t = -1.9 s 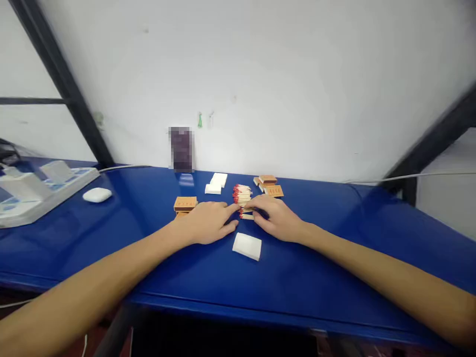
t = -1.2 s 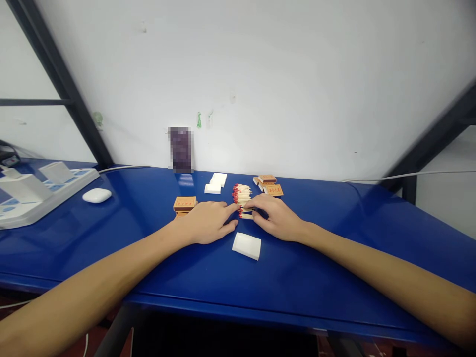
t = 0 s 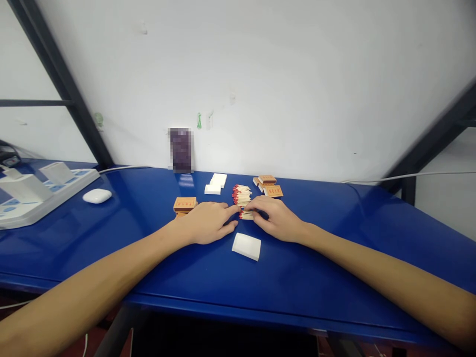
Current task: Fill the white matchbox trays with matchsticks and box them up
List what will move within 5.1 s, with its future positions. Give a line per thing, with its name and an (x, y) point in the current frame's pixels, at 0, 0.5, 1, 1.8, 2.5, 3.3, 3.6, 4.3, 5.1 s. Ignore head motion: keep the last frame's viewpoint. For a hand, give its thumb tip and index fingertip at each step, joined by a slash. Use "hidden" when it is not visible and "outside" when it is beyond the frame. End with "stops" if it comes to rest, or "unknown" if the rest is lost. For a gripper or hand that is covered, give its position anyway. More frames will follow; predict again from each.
right hand: (253, 214)/(243, 213) (256, 211)/(246, 211) (256, 209)/(245, 209) (259, 206)/(246, 208) (258, 206)/(247, 207) (252, 213)/(243, 210) (251, 219)/(242, 214) stops

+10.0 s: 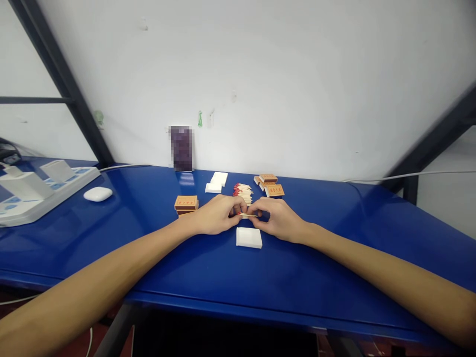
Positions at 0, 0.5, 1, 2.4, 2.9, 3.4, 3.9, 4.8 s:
small bunch of red-tipped matchsticks: (248, 215) (249, 215) (248, 215) (246, 234) (247, 235) (246, 235) (249, 233) (249, 232)
left hand: (239, 217)/(244, 217) (239, 217)/(244, 217) (240, 216)/(244, 216) (241, 242)/(247, 229) (240, 243)/(244, 234) (239, 243)/(240, 236) (238, 227)/(239, 236) (241, 228)/(239, 234)
right hand: (252, 217)/(249, 219) (252, 217)/(248, 216) (251, 216)/(250, 219) (252, 235)/(254, 239) (254, 236)/(255, 242) (256, 233)/(252, 238) (265, 217)/(256, 223) (256, 222)/(249, 225)

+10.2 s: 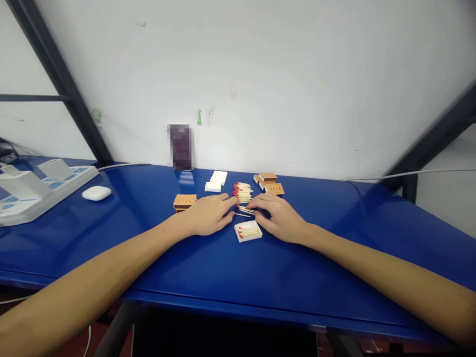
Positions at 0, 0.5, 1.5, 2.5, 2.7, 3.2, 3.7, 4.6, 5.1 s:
left hand: (233, 213)/(237, 209) (230, 212)/(233, 211) (235, 213)/(229, 217) (233, 212)/(238, 209) (233, 212)/(241, 207) (233, 212)/(238, 210) (233, 212)/(237, 211) (232, 212)/(236, 203) (233, 212)/(234, 205)
right hand: (255, 211)/(245, 211) (259, 212)/(252, 214) (262, 210)/(256, 215) (263, 213)/(245, 219) (259, 213)/(241, 220) (259, 213)/(239, 215) (257, 215)/(239, 215) (257, 212)/(242, 210) (254, 211)/(250, 212)

